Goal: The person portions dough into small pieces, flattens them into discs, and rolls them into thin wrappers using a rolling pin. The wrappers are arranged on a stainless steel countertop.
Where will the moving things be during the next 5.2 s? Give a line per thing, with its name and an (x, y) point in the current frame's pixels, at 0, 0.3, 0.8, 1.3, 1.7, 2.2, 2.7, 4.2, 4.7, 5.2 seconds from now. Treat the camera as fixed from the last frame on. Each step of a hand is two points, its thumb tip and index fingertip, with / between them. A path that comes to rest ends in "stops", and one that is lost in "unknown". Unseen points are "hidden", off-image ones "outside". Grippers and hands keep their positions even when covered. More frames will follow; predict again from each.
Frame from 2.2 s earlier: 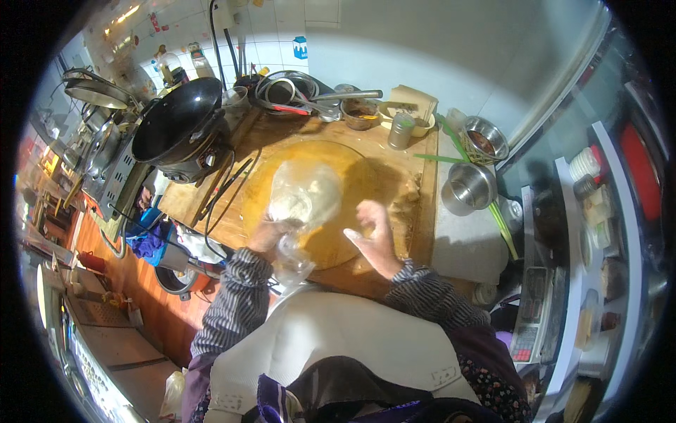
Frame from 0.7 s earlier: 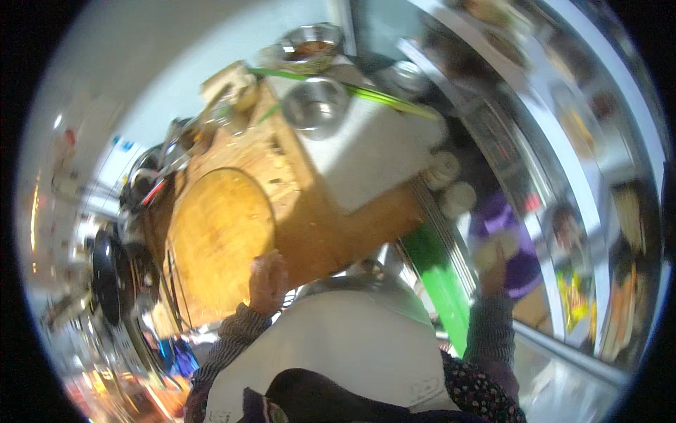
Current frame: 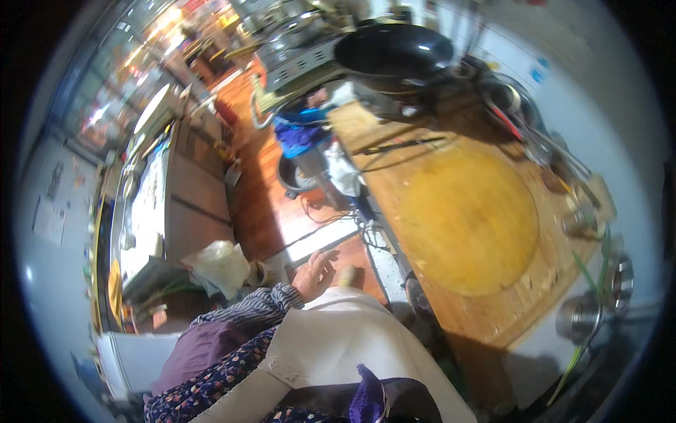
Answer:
left hand: (330, 272)/(337, 253) (291, 255)/(287, 234) (206, 230)/(191, 221) (181, 224)/(171, 228) (182, 231)/(171, 238) (181, 218)/(170, 229) (178, 216)/(171, 226) (176, 222)/(169, 228) stops
right hand: (542, 334)/(542, 329) (446, 252)/(445, 248) (371, 229)/(371, 227) (289, 169)/(289, 168) (246, 160)/(247, 160) (172, 168)/(172, 171) (129, 229)/(129, 233) (127, 181)/(128, 183) (153, 175)/(148, 177) (151, 200)/(146, 200)

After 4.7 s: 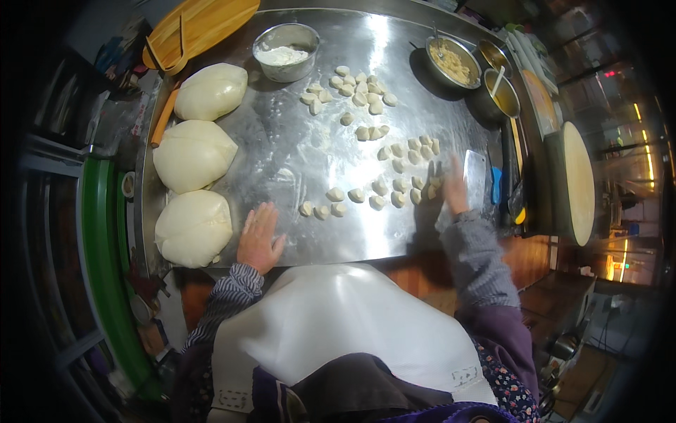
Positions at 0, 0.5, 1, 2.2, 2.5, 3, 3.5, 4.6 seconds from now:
pile of small dough pieces: (377, 148) (360, 134) (346, 120) (350, 127) (347, 121) (341, 122) (352, 125) (332, 124)
left hand: (280, 238)/(275, 211) (279, 241)/(274, 214) (280, 242)/(275, 217) (338, 198)/(337, 155) (296, 157)/(283, 126) (305, 149)/(291, 119) (335, 165)/(337, 137) (293, 153)/(280, 126)
right hand: (442, 165)/(447, 145) (382, 142)/(396, 118) (363, 115)/(375, 92) (400, 148)/(416, 132) (346, 171)/(342, 140) (341, 173)/(341, 136) (355, 162)/(348, 131) (328, 206)/(307, 172)

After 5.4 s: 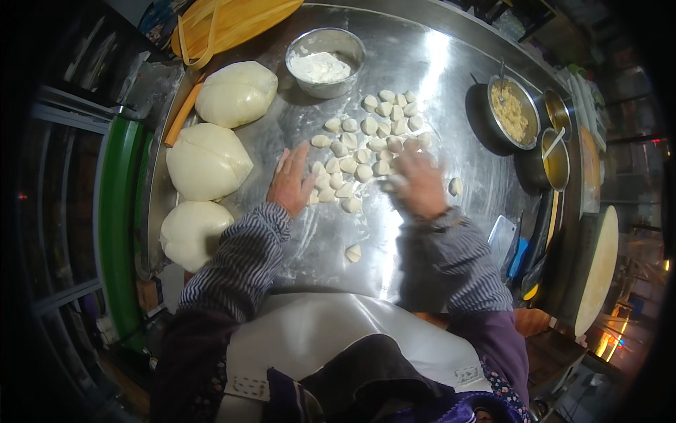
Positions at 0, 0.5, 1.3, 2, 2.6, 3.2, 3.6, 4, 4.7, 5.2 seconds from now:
steel bowl of flour: (325, 62) (325, 62) (325, 62) (325, 62) (325, 62) (325, 62) (325, 62) (324, 62) (452, 64) (452, 64)
pile of small dough pieces: (364, 153) (360, 155) (349, 163) (355, 160) (341, 144) (334, 152) (363, 184) stops
left hand: (314, 176)/(304, 144) (315, 178)/(305, 145) (316, 178)/(307, 145) (333, 190)/(329, 156) (333, 210)/(343, 184) (311, 144)/(298, 116) (353, 166)/(358, 138) (304, 81)/(295, 85) (393, 98)/(387, 74) (360, 97)/(345, 72)
right hand: (388, 187)/(391, 152) (362, 174)/(372, 137) (393, 142)/(407, 114) (389, 203)/(396, 177) (352, 177)/(371, 149) (365, 113)/(375, 95) (393, 171)/(392, 144) (410, 172)/(403, 150) (415, 166)/(413, 143) (423, 162)/(422, 143)

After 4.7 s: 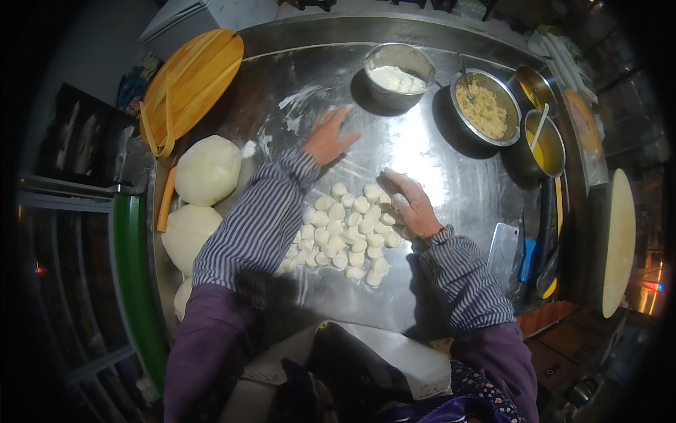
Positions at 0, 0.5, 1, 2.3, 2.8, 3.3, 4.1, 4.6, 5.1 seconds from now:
left hand: (356, 133)/(345, 108) (325, 140)/(306, 118) (363, 192)/(371, 168) (282, 275)/(264, 255) stops
right hand: (394, 199)/(388, 174) (402, 192)/(397, 171) (401, 192)/(396, 172) (455, 243)/(458, 229) (438, 218)/(454, 194) (448, 213)/(449, 205) (422, 232)/(415, 218) (400, 184)/(414, 154) (413, 244)/(408, 229)

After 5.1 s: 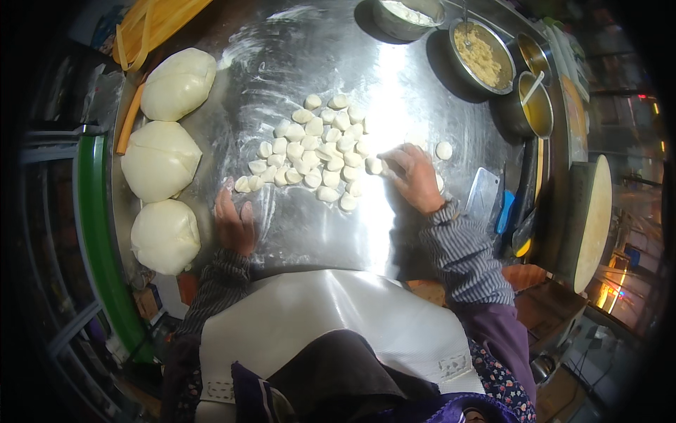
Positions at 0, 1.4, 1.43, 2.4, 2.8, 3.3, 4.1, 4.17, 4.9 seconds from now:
right hand: (391, 175)/(387, 158) (360, 160)/(382, 124) (359, 159)/(380, 123) (391, 147)/(395, 137) (376, 131)/(393, 99) (366, 119)/(361, 110) (354, 94)/(350, 75) (347, 107)/(333, 93) (337, 72)/(346, 47)

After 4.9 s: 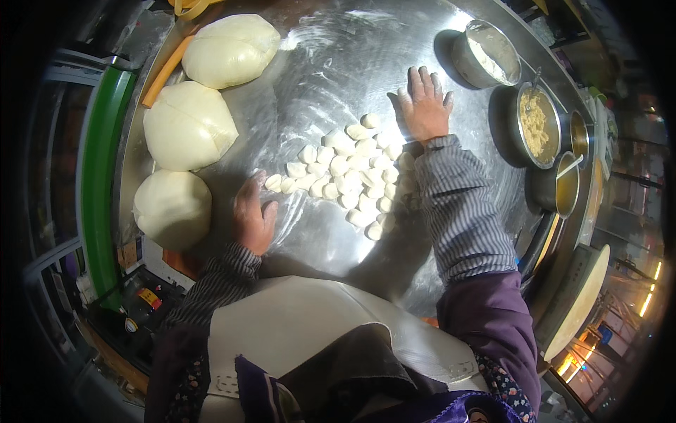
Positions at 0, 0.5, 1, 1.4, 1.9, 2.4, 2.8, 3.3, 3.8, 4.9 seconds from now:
right hand: (398, 93)/(414, 69) (396, 95)/(399, 85) (375, 88)/(382, 61) (441, 146)/(442, 131) (423, 133)/(432, 115) (415, 150)/(414, 130) (408, 187)/(411, 175) (397, 131)/(421, 103) (410, 138)/(415, 128) (394, 105)/(406, 81)

